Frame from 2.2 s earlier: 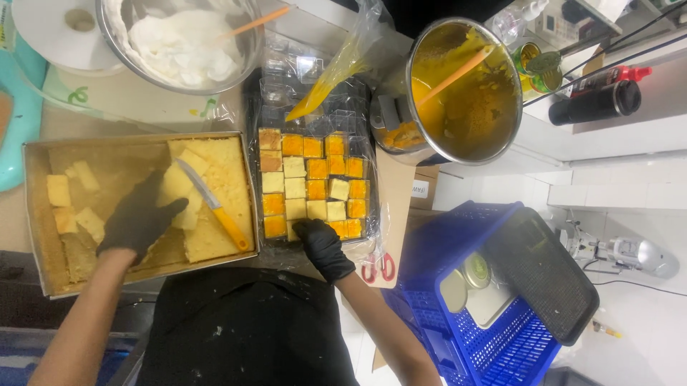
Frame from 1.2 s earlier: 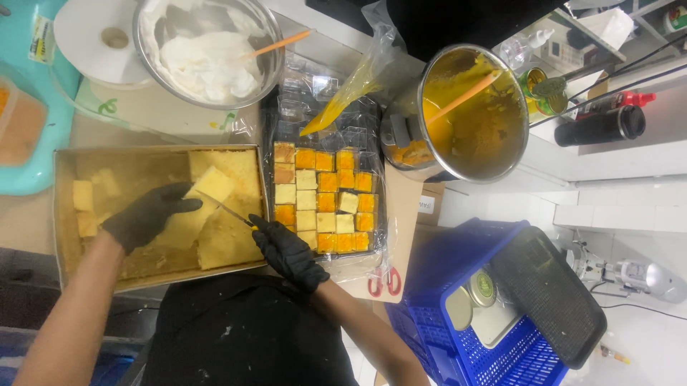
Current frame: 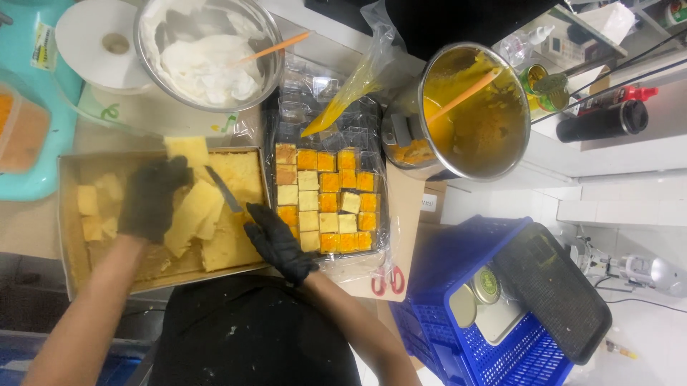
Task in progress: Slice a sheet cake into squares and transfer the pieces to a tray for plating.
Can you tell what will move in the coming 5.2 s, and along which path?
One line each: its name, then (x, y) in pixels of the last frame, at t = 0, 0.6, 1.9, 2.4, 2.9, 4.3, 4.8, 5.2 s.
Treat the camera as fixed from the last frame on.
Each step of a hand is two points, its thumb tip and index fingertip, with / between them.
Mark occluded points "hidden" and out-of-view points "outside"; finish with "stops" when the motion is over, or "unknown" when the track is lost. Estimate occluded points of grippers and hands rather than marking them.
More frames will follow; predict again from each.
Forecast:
yellow-handled knife: (234, 204) (240, 199) (240, 199) (240, 199) (240, 199) (236, 221) (235, 230) (227, 224)
long sponge cake strip: (191, 218) (191, 218) (191, 218) (191, 218) (199, 213) (186, 224) (199, 230) (197, 226)
sponge cake square: (187, 150) (297, 232) hidden hidden hidden hidden hidden hidden
left hand: (181, 174)/(189, 172) (294, 244)/(297, 217) (289, 233)/(280, 222) (281, 230)/(278, 220) (199, 211)/(189, 185) (187, 214)/(186, 199) (204, 210)/(205, 200) (175, 209)/(193, 191)
right hand: (253, 213)/(250, 207) (296, 238)/(307, 225) (291, 237)/(296, 225) (290, 234)/(297, 223) (284, 247)/(281, 237) (252, 237)/(244, 212) (258, 248)/(254, 222) (246, 239)/(260, 216)

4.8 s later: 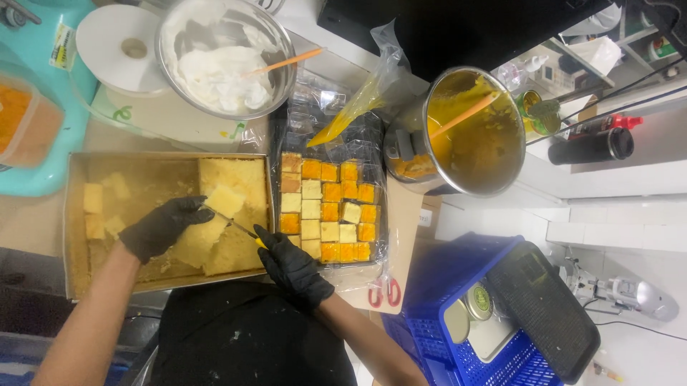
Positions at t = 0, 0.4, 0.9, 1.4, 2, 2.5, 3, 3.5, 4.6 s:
yellow-handled knife: (247, 233) (244, 225) (260, 207) (260, 207) (260, 207) (260, 207) (260, 207) (260, 207) (249, 232)
long sponge cake strip: (204, 234) (202, 231) (174, 212) (174, 212) (174, 212) (174, 212) (174, 212) (177, 210) (206, 227)
sponge cake square: (225, 200) (216, 197) (244, 190) (295, 217) (291, 227) (292, 225) (283, 226) hidden (289, 225)
left hand: (210, 215)/(211, 205) (182, 213)/(200, 196) (236, 194)/(232, 185) (291, 221)/(291, 205) (278, 231)/(281, 217) (292, 228)/(281, 218) (281, 219)/(277, 202) (183, 208)/(162, 184) (204, 223)/(211, 213)
right hand: (262, 254)/(259, 228) (252, 244)/(266, 222) (262, 232)/(266, 211) (297, 224)/(305, 208) (295, 223)/(300, 219) (290, 229)/(298, 216) (282, 231)/(288, 216) (275, 236)/(275, 224) (268, 250)/(263, 233)

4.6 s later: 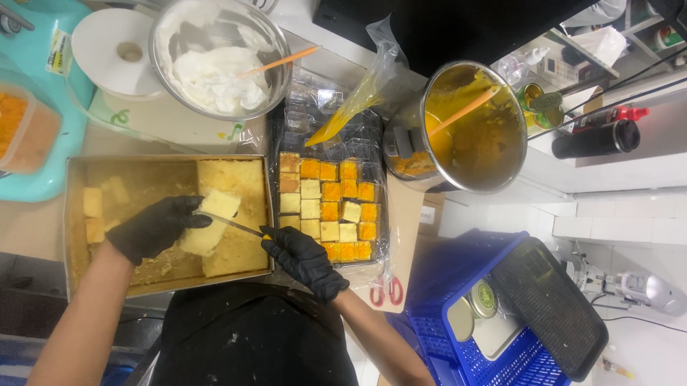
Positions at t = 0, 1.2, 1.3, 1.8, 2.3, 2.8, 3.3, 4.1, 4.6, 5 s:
yellow-handled knife: (247, 228) (238, 222) (233, 221) (233, 221) (233, 221) (233, 221) (233, 221) (233, 221) (230, 216) (251, 213)
long sponge cake strip: (208, 225) (222, 237) (222, 237) (222, 237) (222, 237) (222, 237) (222, 237) (233, 245) (211, 243) (211, 218)
sponge cake square: (222, 204) (196, 174) (191, 166) (331, 210) (337, 209) (334, 213) stops
left hand: (204, 220)/(212, 211) (202, 176)/(181, 174) (200, 171)/(185, 174) (324, 217)/(328, 193) (333, 215)/(337, 201) (332, 216)/(334, 203) (340, 212)/(337, 207) (243, 250)/(238, 226) (224, 256)/(205, 231) (213, 231)/(200, 205)
right hand: (267, 247)/(262, 230) (249, 245)/(250, 222) (246, 246)/(248, 223) (332, 213)/(342, 205) (342, 212)/(348, 200) (340, 210)/(345, 199) (333, 207)/(348, 200) (333, 214)/(333, 206) (238, 238)/(240, 215) (259, 242)/(260, 225)

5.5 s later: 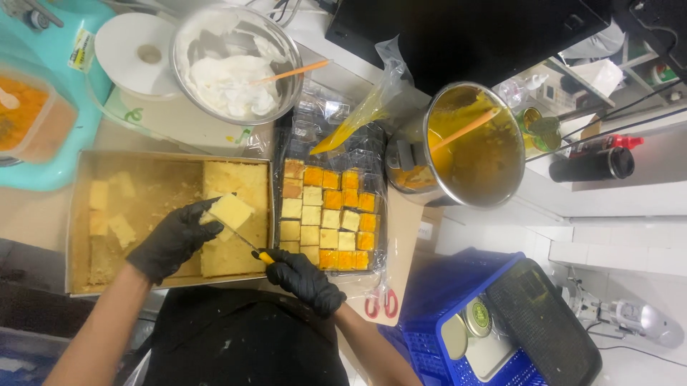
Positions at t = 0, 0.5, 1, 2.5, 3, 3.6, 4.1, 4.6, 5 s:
long sponge cake strip: (229, 212) (230, 216) (250, 190) (317, 176) (311, 177) (310, 178) (309, 178) (313, 178) (319, 177)
left hand: (229, 227)/(223, 200) (220, 218)/(218, 203) (233, 198)/(218, 183) (325, 186)/(331, 157) (313, 183)/(310, 169) (314, 174)/(304, 170) (246, 181)/(242, 168) (218, 227)/(205, 209) (208, 222)/(203, 209)
right hand: (271, 263)/(266, 247) (268, 266)/(265, 246) (272, 272)/(275, 250) (331, 186)/(338, 174) (318, 184)/(322, 167) (324, 176)/(322, 174) (318, 178)/(320, 171) (318, 178)/(318, 176) (304, 196)/(301, 183)

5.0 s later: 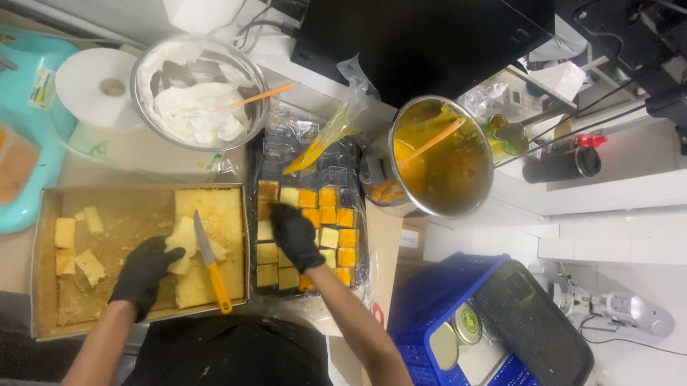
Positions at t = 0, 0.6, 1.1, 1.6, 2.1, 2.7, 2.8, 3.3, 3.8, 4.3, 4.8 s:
yellow-handled knife: (213, 263) (221, 266) (228, 269) (224, 262) (225, 274) stops
short sponge cake strip: (182, 243) (172, 246) (190, 245) (196, 244) (194, 229) (240, 227) (270, 232) (330, 223) (333, 223) (326, 223) (328, 220)
left hand: (178, 255)/(173, 243) (166, 250)/(168, 239) (167, 264)/(187, 245) (190, 254)/(189, 237) (186, 229)/(183, 219) (235, 231)/(224, 223) (263, 240)/(257, 230) (324, 235)/(324, 221) (327, 227)/(323, 209) (317, 226)/(317, 216) (322, 217)/(312, 214)
right hand: (273, 221)/(269, 209) (222, 285)/(221, 261) (239, 287)/(239, 269) (227, 277)/(241, 264) (245, 300)/(232, 278) (258, 258)/(265, 241) (278, 244)/(287, 229) (323, 224)/(332, 210) (331, 224)/(335, 214) (331, 226)/(333, 215) (327, 222)/(332, 215)

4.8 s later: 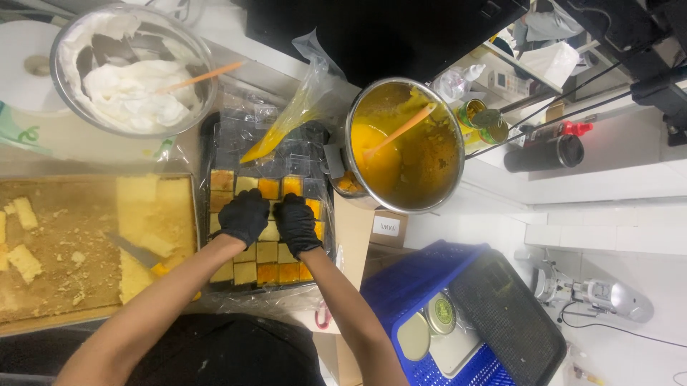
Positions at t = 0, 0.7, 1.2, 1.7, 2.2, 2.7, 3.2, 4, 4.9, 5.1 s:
yellow-handled knife: (153, 264) (153, 264) (153, 264) (153, 271) (175, 244) (160, 257) (145, 267) (155, 271) (138, 286) (138, 286)
sponge cake piece: (136, 190) (136, 190) (144, 197) (108, 204) (134, 221) (157, 221) (161, 215) (146, 211) (253, 229) (282, 212)
left hand: (268, 206)/(258, 202) (137, 208)/(117, 218) (127, 208)/(115, 201) (51, 222)/(61, 211) (68, 219)/(101, 210) (86, 207)/(112, 210) (87, 213)/(119, 199) (106, 222)/(101, 199) (155, 243)/(151, 214) (173, 237)/(175, 205)
right hand: (269, 212)/(276, 204) (263, 213)/(268, 209) (234, 234)/(235, 233) (158, 302)/(152, 267) (174, 271)/(184, 256) (150, 281)/(164, 256) (145, 291)/(140, 264) (147, 279)/(151, 256) (244, 239)/(257, 227) (277, 217)/(284, 207)

